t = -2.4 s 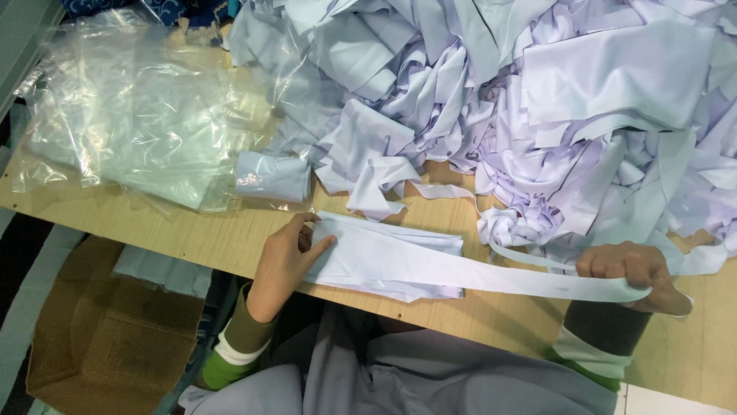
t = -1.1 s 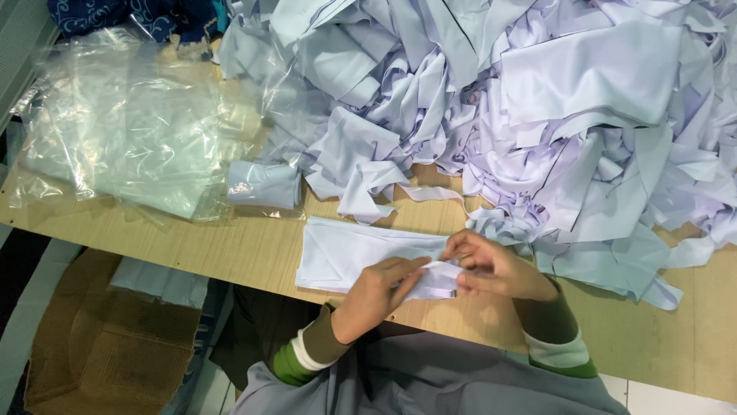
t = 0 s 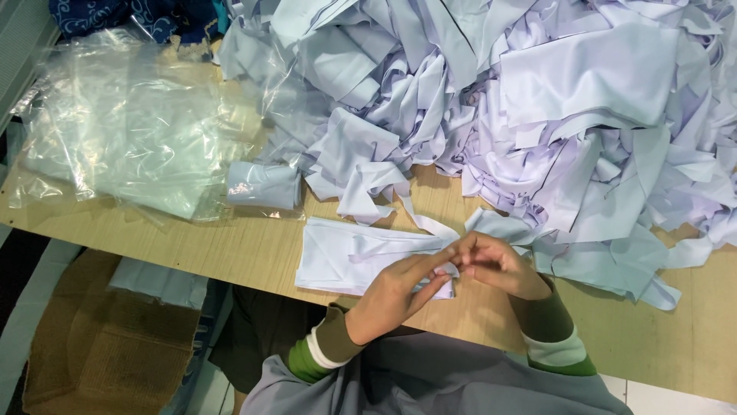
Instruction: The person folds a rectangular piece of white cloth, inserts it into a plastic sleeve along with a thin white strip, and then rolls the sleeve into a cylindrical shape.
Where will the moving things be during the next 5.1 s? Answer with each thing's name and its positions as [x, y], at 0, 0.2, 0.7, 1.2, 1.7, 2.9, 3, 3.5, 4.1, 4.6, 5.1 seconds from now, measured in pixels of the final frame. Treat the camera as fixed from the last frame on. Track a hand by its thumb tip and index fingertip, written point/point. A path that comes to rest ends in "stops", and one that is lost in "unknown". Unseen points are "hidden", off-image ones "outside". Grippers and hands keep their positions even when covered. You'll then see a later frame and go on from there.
long thin white fabric strip: [444, 269] [454, 268] [422, 263] [360, 256] [296, 246] [423, 285] [421, 283] [409, 269] [388, 262] [394, 250] [401, 242]
left hand: [450, 278]/[460, 250] [442, 274]/[448, 263] [367, 243]/[365, 248] [310, 249]/[300, 245] [216, 223]/[210, 218] [407, 285]/[428, 272] [406, 287]/[424, 274] [372, 268]/[377, 256] [326, 250]/[317, 247] [316, 248]/[318, 231] [323, 246]/[322, 234]
right hand: [466, 269]/[468, 263] [470, 273]/[465, 257] [487, 241]/[483, 226] [441, 269]/[441, 249] [446, 268]/[450, 254] [424, 299]/[404, 272] [420, 293]/[414, 282] [441, 275]/[445, 275] [455, 265]/[456, 256] [460, 262]/[457, 257] [472, 251]/[473, 249]

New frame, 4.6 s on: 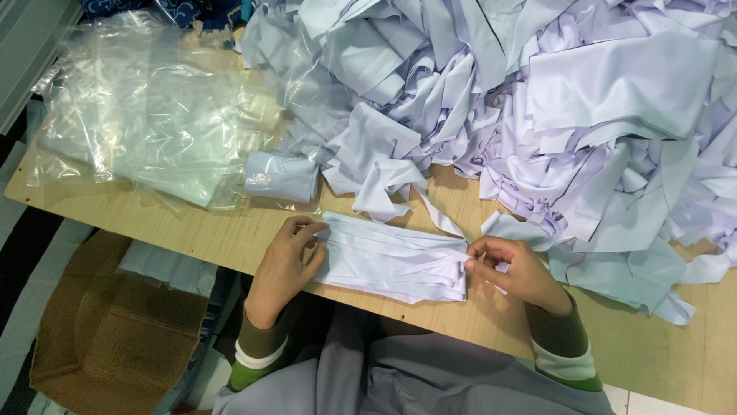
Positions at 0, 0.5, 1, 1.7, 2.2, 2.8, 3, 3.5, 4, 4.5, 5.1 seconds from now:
long thin white fabric strip: [403, 251] [410, 244] [427, 246] [454, 249] [471, 251] [454, 265] [453, 269] [445, 271] [427, 273] [418, 266] [408, 259]
left hand: [324, 245]/[327, 228] [331, 244]/[330, 231] [334, 246]/[335, 242] [368, 258]/[371, 247] [368, 257]/[370, 248] [389, 270]/[394, 256] [437, 294]/[448, 278] [444, 278]/[451, 274] [429, 273]/[427, 271] [384, 252]/[392, 250] [360, 260]/[368, 250]
right hand: [469, 267]/[466, 262] [482, 256]/[483, 255] [484, 253]/[483, 248] [502, 251]/[495, 232] [527, 257]/[529, 234] [473, 255]/[446, 246] [494, 240]/[439, 240] [521, 251]/[438, 231] [496, 276]/[433, 250] [463, 260]/[444, 242] [464, 252]/[455, 233]

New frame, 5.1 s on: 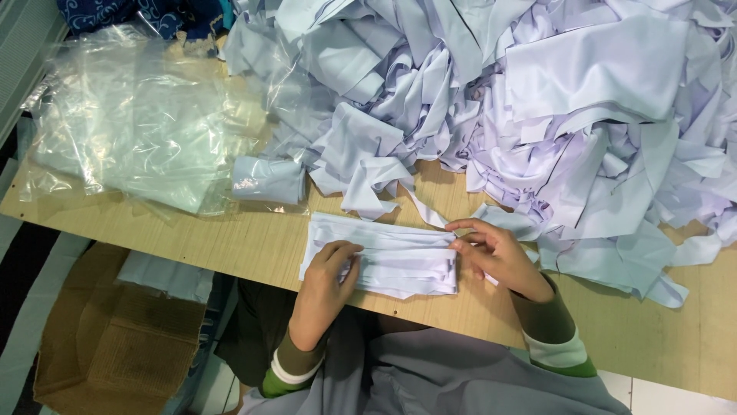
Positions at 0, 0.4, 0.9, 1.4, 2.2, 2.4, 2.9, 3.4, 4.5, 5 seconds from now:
left hand: [356, 259]/[363, 249] [349, 262]/[354, 247] [342, 261]/[348, 250] [338, 257]/[338, 245] [329, 239]/[322, 227] [322, 238]/[316, 228] [324, 241]/[306, 236] [333, 245]/[317, 230] [336, 245]/[318, 226] [335, 244]/[311, 211]
right hand: [458, 246]/[449, 228] [448, 253]/[436, 236] [439, 250]/[438, 241] [440, 251]/[438, 245] [434, 261]/[438, 240] [435, 256]/[435, 250] [440, 248]/[437, 241] [413, 278]/[415, 252] [412, 290]/[412, 258] [408, 290]/[407, 255]

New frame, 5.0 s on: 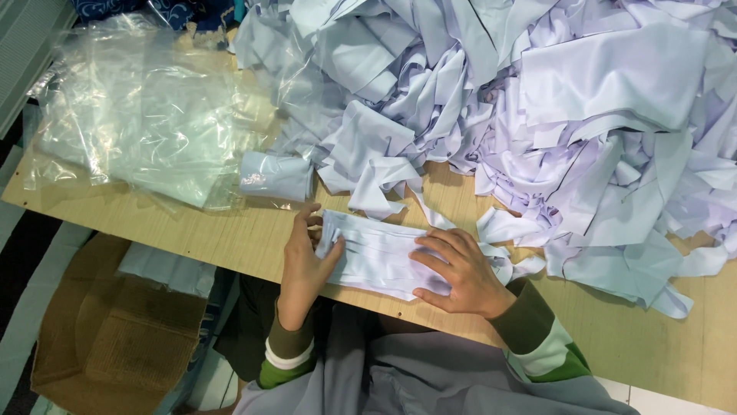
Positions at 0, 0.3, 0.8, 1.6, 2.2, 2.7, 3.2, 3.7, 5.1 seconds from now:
folded white cloth bundle: [387, 257] [391, 257] [405, 262] [408, 255] [405, 256] [407, 257] [408, 257] [402, 256] [412, 253]
left hand: [340, 241]/[316, 207] [350, 246]/[335, 209] [383, 260]/[380, 222] [396, 284]/[386, 235] [370, 258]/[364, 235] [391, 274]/[376, 234] [399, 285]/[377, 241] [382, 266]/[356, 251] [415, 301]/[418, 265]
right hand: [411, 289]/[411, 255] [412, 290]/[413, 256] [412, 291]/[413, 257] [394, 300]/[384, 262] [393, 304]/[381, 256] [392, 308]/[381, 258] [390, 308]/[379, 263] [388, 307]/[377, 261] [427, 253]/[420, 239]

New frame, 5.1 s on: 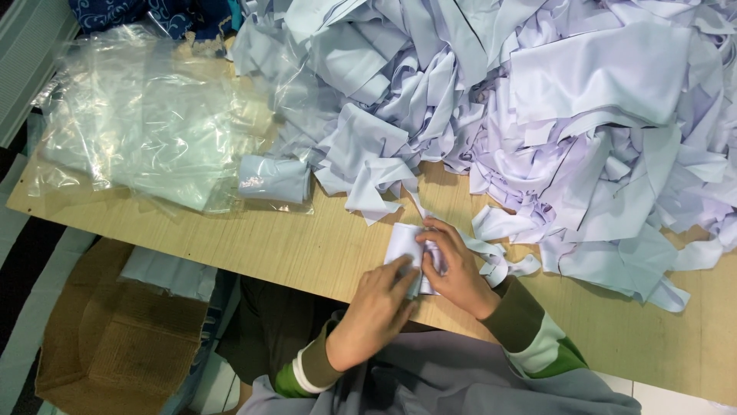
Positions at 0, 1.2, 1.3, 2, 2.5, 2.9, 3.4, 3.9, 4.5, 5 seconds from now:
folded white cloth bundle: [412, 255] [388, 251] [386, 250] [399, 252] [404, 259] [416, 260] [415, 255] [423, 245] [419, 249] [369, 204]
left hand: [416, 302]/[418, 266] [377, 265]/[363, 241] [374, 263]/[361, 242] [398, 286]/[402, 262] [408, 271]/[386, 239] [417, 291]/[401, 256] [420, 275]/[395, 235] [436, 276]/[400, 232] [424, 269]/[396, 220] [325, 210]/[297, 183]
right hand: [426, 254]/[419, 240] [407, 264]/[404, 248] [404, 267]/[403, 250] [411, 271]/[422, 242] [421, 278]/[423, 216] [427, 274]/[417, 229] [443, 250]/[424, 246] [435, 242]/[423, 235] [417, 259]/[406, 226] [382, 203]/[368, 178]

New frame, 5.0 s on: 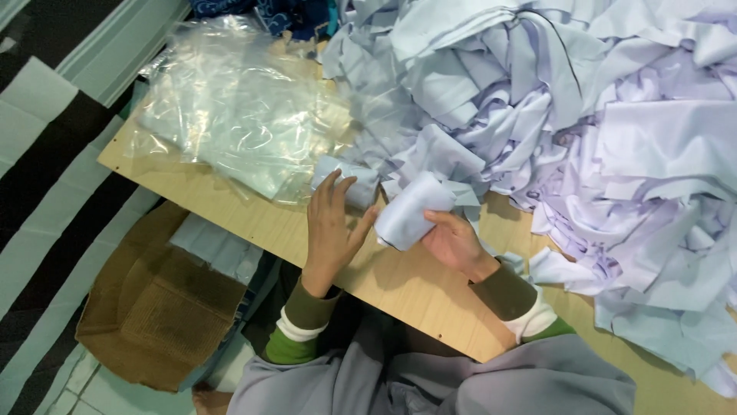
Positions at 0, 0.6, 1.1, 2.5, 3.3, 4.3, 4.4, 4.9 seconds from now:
folded white cloth bundle: [413, 211] [441, 201] [487, 216] [493, 220] [474, 226] [463, 233] [464, 231] [454, 236]
clear plastic sleeve containing a cloth roll: [350, 175] [338, 181] [346, 189] [350, 200] stops
left hand: [377, 209]/[354, 178] [333, 214]/[344, 214] [386, 226]/[384, 204] [424, 253]/[424, 249] [426, 262]/[427, 258] [434, 272]/[438, 268] stops
right hand: [427, 212]/[416, 185] [456, 199]/[434, 178] [505, 216]/[471, 195] [516, 216]/[498, 203] [491, 226]/[482, 213] [468, 234]/[476, 222] [477, 226]/[473, 219] [450, 250]/[474, 240]

